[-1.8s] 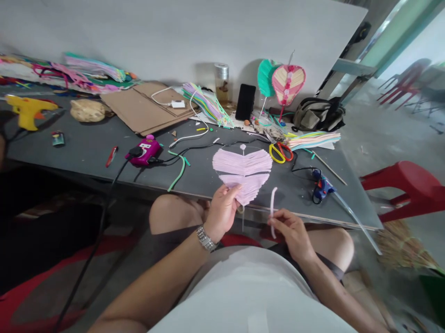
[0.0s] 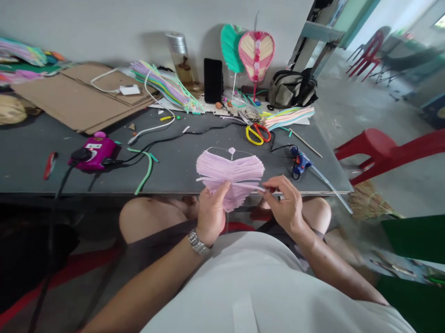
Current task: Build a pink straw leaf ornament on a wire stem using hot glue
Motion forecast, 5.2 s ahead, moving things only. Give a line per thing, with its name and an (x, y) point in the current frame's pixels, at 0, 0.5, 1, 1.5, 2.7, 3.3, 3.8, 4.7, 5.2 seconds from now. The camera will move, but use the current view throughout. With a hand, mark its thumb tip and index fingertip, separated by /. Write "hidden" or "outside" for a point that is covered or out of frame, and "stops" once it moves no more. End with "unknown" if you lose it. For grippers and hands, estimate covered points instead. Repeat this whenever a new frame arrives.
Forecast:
pink leaf ornament on wire stem: (231, 178) (232, 179) (233, 179) (236, 179) (235, 178) (232, 179) (229, 179) (222, 180) (226, 179)
pink straw strip: (233, 183) (232, 183) (233, 183) (234, 185) (233, 184) (228, 181) (225, 181) (219, 183) (224, 182)
left hand: (232, 180)/(230, 179) (236, 182)/(234, 177) (239, 184)/(236, 176) (238, 184)/(237, 178) (234, 183)/(235, 182) (217, 177)/(221, 186) (202, 176)/(208, 195) (214, 180)/(216, 184) (213, 180)/(216, 186)
right hand: (262, 189)/(263, 189) (265, 183)/(264, 188) (263, 181)/(263, 188) (258, 185)/(261, 190) (248, 187)/(239, 191) (244, 187)/(239, 194) (245, 186)/(238, 193) (251, 186)/(246, 186) (242, 186)/(236, 188)

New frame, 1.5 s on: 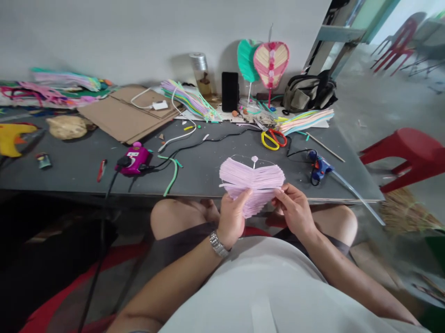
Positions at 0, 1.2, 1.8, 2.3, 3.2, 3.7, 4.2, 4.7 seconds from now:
pink leaf ornament on wire stem: (252, 183) (250, 183) (246, 184) (243, 183) (237, 184) (241, 184) (244, 183) (245, 184)
pink straw strip: (250, 190) (250, 189) (245, 185) (242, 186) (237, 187) (241, 187) (240, 184) (236, 186)
left hand: (254, 189)/(253, 183) (251, 187)/(252, 186) (234, 182)/(238, 190) (221, 181)/(226, 198) (232, 185)/(234, 189) (231, 184)/(233, 190) (227, 184)/(232, 197) (231, 189)/(231, 199)
right hand: (274, 190)/(277, 195) (265, 192)/(255, 195) (261, 191)/(256, 198) (261, 191)/(255, 197) (267, 191)/(262, 191) (258, 191)/(253, 192) stops

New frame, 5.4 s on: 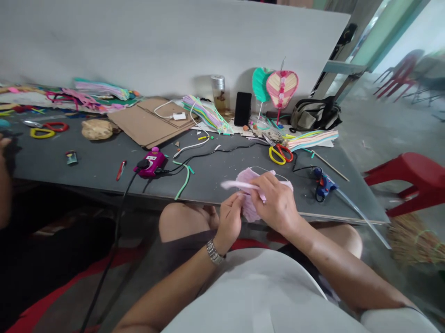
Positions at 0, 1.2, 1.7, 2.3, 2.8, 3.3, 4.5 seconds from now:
pink leaf ornament on wire stem: (254, 192) (263, 206) (256, 210) (254, 206) (253, 209) (253, 209) (257, 210)
pink straw strip: (241, 185) (257, 167) (240, 195) (241, 189) (239, 187) (237, 193) (240, 192)
right hand: (259, 188)/(253, 188) (265, 183)/(262, 181) (256, 194)/(259, 196) (255, 192)/(255, 195) (254, 194)/(255, 195) (249, 194)/(254, 194) (255, 192)/(257, 194)

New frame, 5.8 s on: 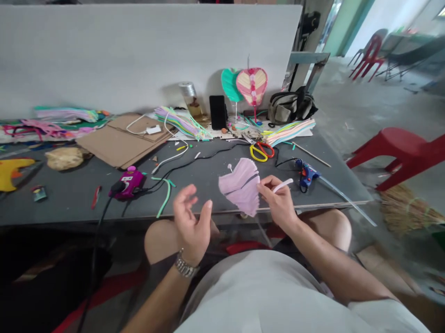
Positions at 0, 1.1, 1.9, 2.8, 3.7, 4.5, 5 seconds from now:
pink leaf ornament on wire stem: (241, 186) (245, 217) (248, 219) (243, 220) stops
pink straw strip: (282, 185) (256, 198) (255, 216) (255, 250) (251, 242) (255, 240) (256, 239)
left hand: (211, 199)/(195, 186) (241, 197)/(242, 201) (241, 205)/(243, 208) (236, 218)/(239, 223) (235, 214)/(239, 217) (235, 210)/(238, 213) (234, 211)/(238, 213)
right hand: (256, 184)/(261, 188) (248, 202)/(251, 202) (250, 209)/(253, 211) (251, 214)/(256, 224) (253, 212)/(255, 220) (251, 212)/(253, 217) (248, 212)/(252, 217)

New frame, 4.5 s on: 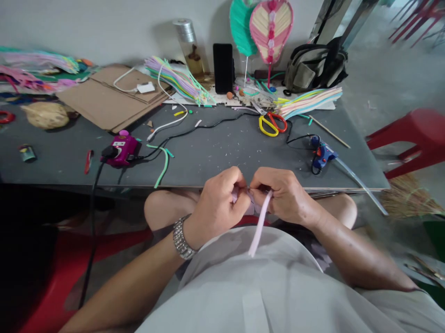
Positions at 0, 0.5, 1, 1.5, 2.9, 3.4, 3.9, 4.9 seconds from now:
pink leaf ornament on wire stem: (249, 202) (250, 199) (255, 200) (256, 199) (248, 192) (245, 195) (239, 184) (245, 179)
pink straw strip: (261, 223) (262, 222) (259, 204) (261, 199) (271, 161) (262, 159) (249, 156) (243, 176)
left hand: (239, 190)/(244, 192) (239, 190)/(243, 193) (249, 187)/(250, 191) (244, 186)/(245, 190) (246, 179)/(243, 181) (243, 177)/(241, 180) (232, 162)/(234, 166) (240, 165)/(235, 166)
right hand: (257, 193)/(260, 199) (254, 192)/(259, 199) (261, 190)/(261, 189) (260, 189)/(261, 194) (250, 176)/(253, 179) (248, 178)/(251, 179) (266, 162)/(265, 168) (250, 187)/(250, 190)

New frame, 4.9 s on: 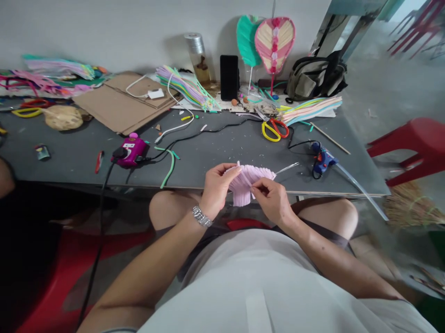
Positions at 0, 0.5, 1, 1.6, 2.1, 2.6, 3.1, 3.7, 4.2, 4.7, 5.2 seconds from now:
pink leaf ornament on wire stem: (248, 182) (246, 185) (245, 185) (244, 190) (243, 192) (242, 194) (243, 195) (243, 195) (244, 194) (233, 154) (237, 171)
pink straw strip: (246, 179) (244, 180) (242, 180) (247, 190) (246, 192) (247, 194) (247, 196) (246, 198) (246, 196) hidden hidden
left hand: (244, 168)/(239, 169) (240, 169)/(236, 171) (239, 169)/(233, 169) (244, 175)/(241, 172) (242, 179)/(243, 178) (242, 178)/(242, 179) (242, 179)/(242, 178) (240, 180)/(240, 179) (242, 180)/(241, 179) (223, 161)/(209, 160) (237, 185)/(234, 184)
right hand: (252, 189)/(253, 193) (253, 197)/(250, 192) (254, 197)/(248, 196) (250, 169)/(245, 169) (250, 173)/(245, 174) (247, 175)/(241, 175) (247, 175)/(242, 176) (245, 177)/(241, 178) (246, 178)/(246, 178) (262, 174)/(252, 180) (242, 191)/(237, 191)

